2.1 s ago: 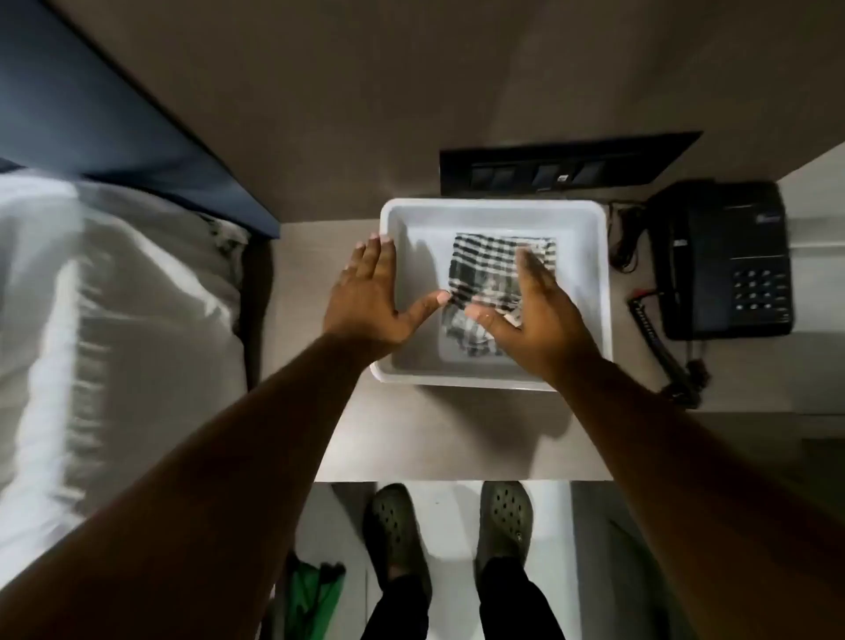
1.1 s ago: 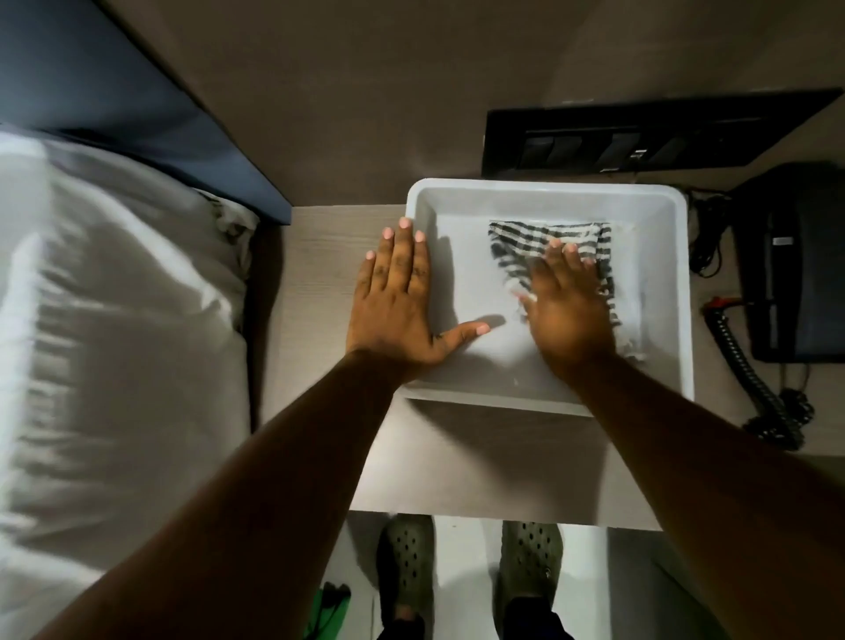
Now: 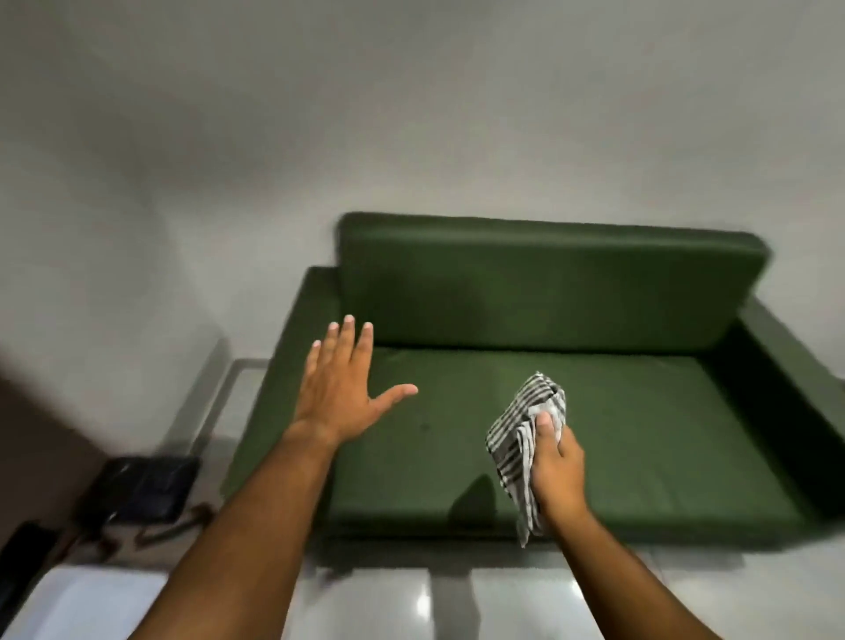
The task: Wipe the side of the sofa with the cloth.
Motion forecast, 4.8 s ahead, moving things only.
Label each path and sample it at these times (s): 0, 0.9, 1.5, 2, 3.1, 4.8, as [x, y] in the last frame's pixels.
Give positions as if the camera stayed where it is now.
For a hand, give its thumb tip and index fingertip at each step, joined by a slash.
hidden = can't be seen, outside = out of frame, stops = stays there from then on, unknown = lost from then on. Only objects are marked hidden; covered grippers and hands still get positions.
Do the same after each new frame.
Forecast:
black and white checkered cloth: [524, 442] [812, 618] [719, 548] [680, 556] [734, 550] [728, 546]
left hand: [413, 383]/[363, 322] [796, 545]/[788, 506] [762, 530]/[791, 514] [761, 531]/[793, 516] [757, 536]/[789, 513] [702, 532]/[728, 506]
right hand: [539, 415]/[528, 417] [817, 617]/[800, 611] [711, 537]/[715, 543] [660, 541]/[676, 553] [725, 537]/[734, 548] [723, 532]/[728, 539]

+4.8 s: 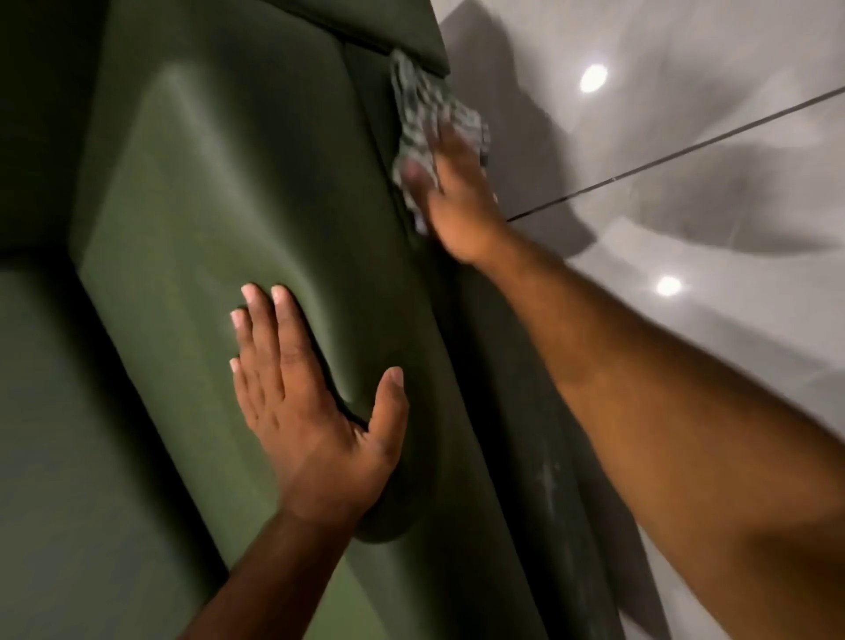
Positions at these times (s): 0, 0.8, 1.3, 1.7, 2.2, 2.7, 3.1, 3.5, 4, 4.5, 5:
black and white checkered cloth: [433, 132] [517, 388] [567, 531] [585, 602] [557, 455] [591, 616] [535, 415] [578, 569] [571, 532] outside outside
left hand: [390, 365]/[273, 294] [445, 517]/[332, 454] outside/[397, 607] outside/[388, 620] outside/[382, 593] [497, 634]/[394, 614] [493, 621]/[396, 597] [497, 617]/[397, 590] [506, 630]/[404, 596] outside outside
right hand: [400, 156]/[422, 113] [487, 413]/[504, 356] [548, 551]/[571, 494] outside/[554, 606] [540, 477]/[558, 431] outside/[589, 604] [515, 440]/[531, 388] [556, 603]/[571, 538] [550, 574]/[564, 489] outside outside

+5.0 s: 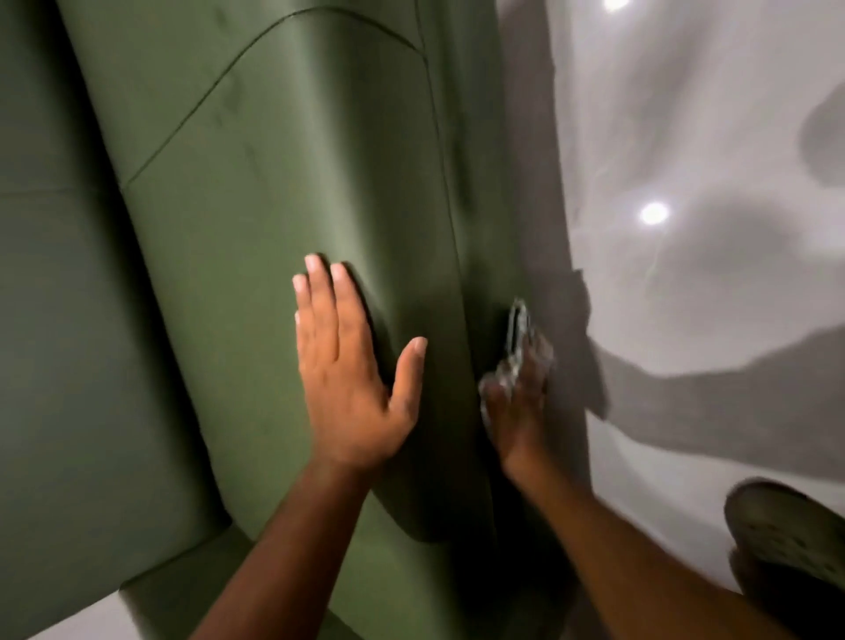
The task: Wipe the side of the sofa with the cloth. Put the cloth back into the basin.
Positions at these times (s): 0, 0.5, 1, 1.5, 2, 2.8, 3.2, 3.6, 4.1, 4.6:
black and white checkered cloth: [518, 359] [519, 306] [524, 417] [491, 172] [467, 13] outside outside hidden hidden hidden
left hand: [414, 330]/[336, 265] [415, 330]/[334, 275] [425, 322]/[335, 249] [384, 111]/outside outside outside outside unknown
right hand: [488, 380]/[526, 339] [487, 315]/[520, 287] [486, 437]/[504, 414] [453, 189]/[469, 172] [431, 11]/[475, 4] outside outside unknown

